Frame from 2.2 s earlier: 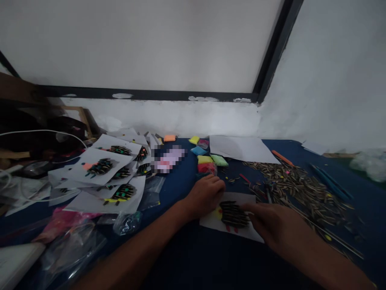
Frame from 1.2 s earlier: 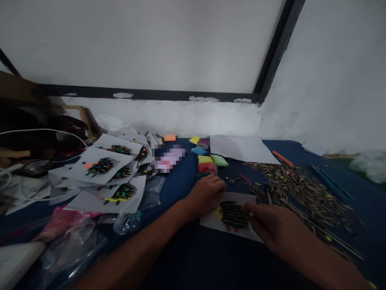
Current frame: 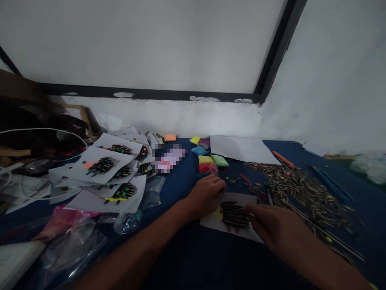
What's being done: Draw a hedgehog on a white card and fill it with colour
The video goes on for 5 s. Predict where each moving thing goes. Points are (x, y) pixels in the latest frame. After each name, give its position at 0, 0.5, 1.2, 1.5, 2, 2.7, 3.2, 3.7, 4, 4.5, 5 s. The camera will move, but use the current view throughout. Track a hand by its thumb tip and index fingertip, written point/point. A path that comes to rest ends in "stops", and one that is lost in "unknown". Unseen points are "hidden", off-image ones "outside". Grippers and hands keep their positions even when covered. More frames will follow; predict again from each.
left hand: (222, 191)/(223, 195) (222, 191)/(223, 195) (222, 191)/(222, 195) (222, 191)/(222, 195) (222, 191)/(222, 195) (222, 191)/(222, 195) (219, 192)/(224, 194) (226, 200)/(240, 204) (229, 208)/(243, 212) stops
right hand: (254, 215)/(248, 222) (254, 215)/(247, 219) (255, 218)/(247, 224) (261, 224)/(247, 224) (251, 215)/(243, 217) stops

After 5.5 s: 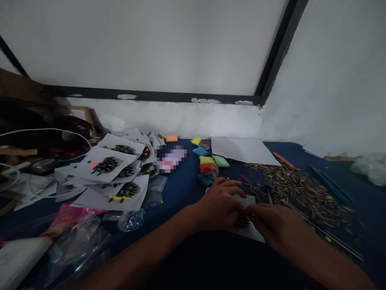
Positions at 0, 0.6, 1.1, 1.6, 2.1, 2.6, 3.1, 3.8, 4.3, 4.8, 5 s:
left hand: (232, 211)/(245, 216) (235, 208)/(245, 208) (248, 208)/(244, 209) (243, 194)/(238, 195) (237, 186)/(230, 191) (235, 185)/(231, 192) (235, 187)/(233, 192) (237, 188)/(236, 192) (235, 189)/(240, 189) (236, 193)/(240, 194) (237, 198)/(241, 197)
right hand: (252, 215)/(242, 220) (252, 212)/(251, 224) (250, 208)/(246, 213) (250, 206)/(249, 210) (249, 206)/(246, 213) (247, 208)/(242, 212) (251, 211)/(240, 212) (247, 209)/(238, 210) (249, 209)/(242, 213) stops

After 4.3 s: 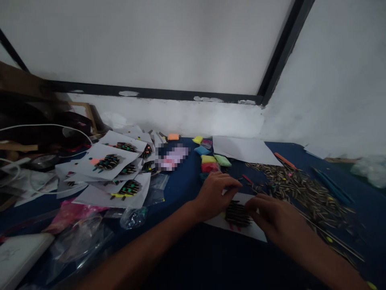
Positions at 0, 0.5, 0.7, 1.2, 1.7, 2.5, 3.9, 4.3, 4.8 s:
left hand: (238, 189)/(243, 189) (238, 192)/(243, 193) (239, 197)/(243, 197) (242, 205)/(243, 207) (240, 211)/(241, 214) (238, 209)/(239, 213) (237, 202)/(243, 204) stops

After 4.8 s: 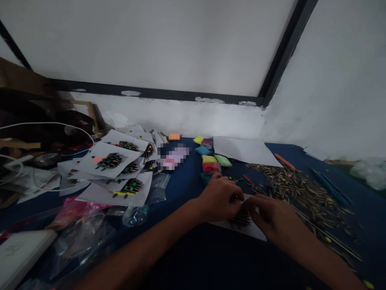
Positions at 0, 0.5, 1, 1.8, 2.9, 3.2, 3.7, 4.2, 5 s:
small dark twig: hidden (251, 200) (252, 196) (255, 209) (247, 216) (246, 217) hidden hidden hidden
left hand: (237, 201)/(243, 203) (247, 197)/(258, 188) (245, 188)/(256, 180) (223, 187)/(229, 189) (223, 187)/(229, 188) (223, 187)/(229, 188) (223, 187)/(229, 188) (223, 188)/(229, 189) (225, 191)/(227, 193)
right hand: (253, 209)/(243, 212) (248, 201)/(251, 203) (254, 200)/(252, 200) (256, 210)/(254, 218) (251, 216)/(245, 219) (250, 218)/(243, 219) (252, 215)/(246, 219) (266, 209)/(254, 208) (262, 213)/(241, 205)

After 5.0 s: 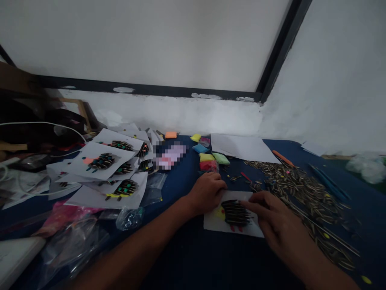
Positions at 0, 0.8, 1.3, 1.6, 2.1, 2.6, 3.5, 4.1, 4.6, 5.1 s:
right hand: (261, 211)/(239, 204) (257, 211)/(236, 203) (256, 204)/(252, 207) (261, 204)/(249, 202) (257, 210)/(238, 206) (257, 210)/(239, 207) (252, 211)/(233, 203) (256, 201)/(262, 211) (259, 203)/(265, 213) (255, 191)/(249, 189)

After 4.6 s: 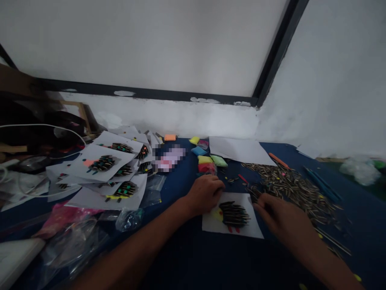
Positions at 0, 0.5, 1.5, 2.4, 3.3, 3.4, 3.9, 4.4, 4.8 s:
dark teal clay bag: hidden hidden (214, 174) (224, 169) (228, 179) (224, 183) (222, 177) (223, 173) (221, 181)
red clay bag: (207, 168) (207, 168) (207, 168) (207, 168) (207, 168) (207, 168) (210, 166) (210, 162) (218, 160)
left hand: (220, 190)/(224, 192) (217, 189)/(225, 190) (210, 177)/(208, 172) (224, 166)/(220, 163) (226, 178)/(220, 173) (225, 174)/(218, 175) (203, 167)/(207, 163) (206, 169)/(205, 163) (216, 158)/(214, 155)
right hand: (255, 205)/(261, 214) (251, 193)/(246, 191) (250, 202)/(248, 211) (233, 167)/(240, 180) (235, 169)/(239, 183) (232, 173)/(235, 183) (230, 171)/(231, 177) (228, 162)/(225, 167) (223, 154)/(227, 167)

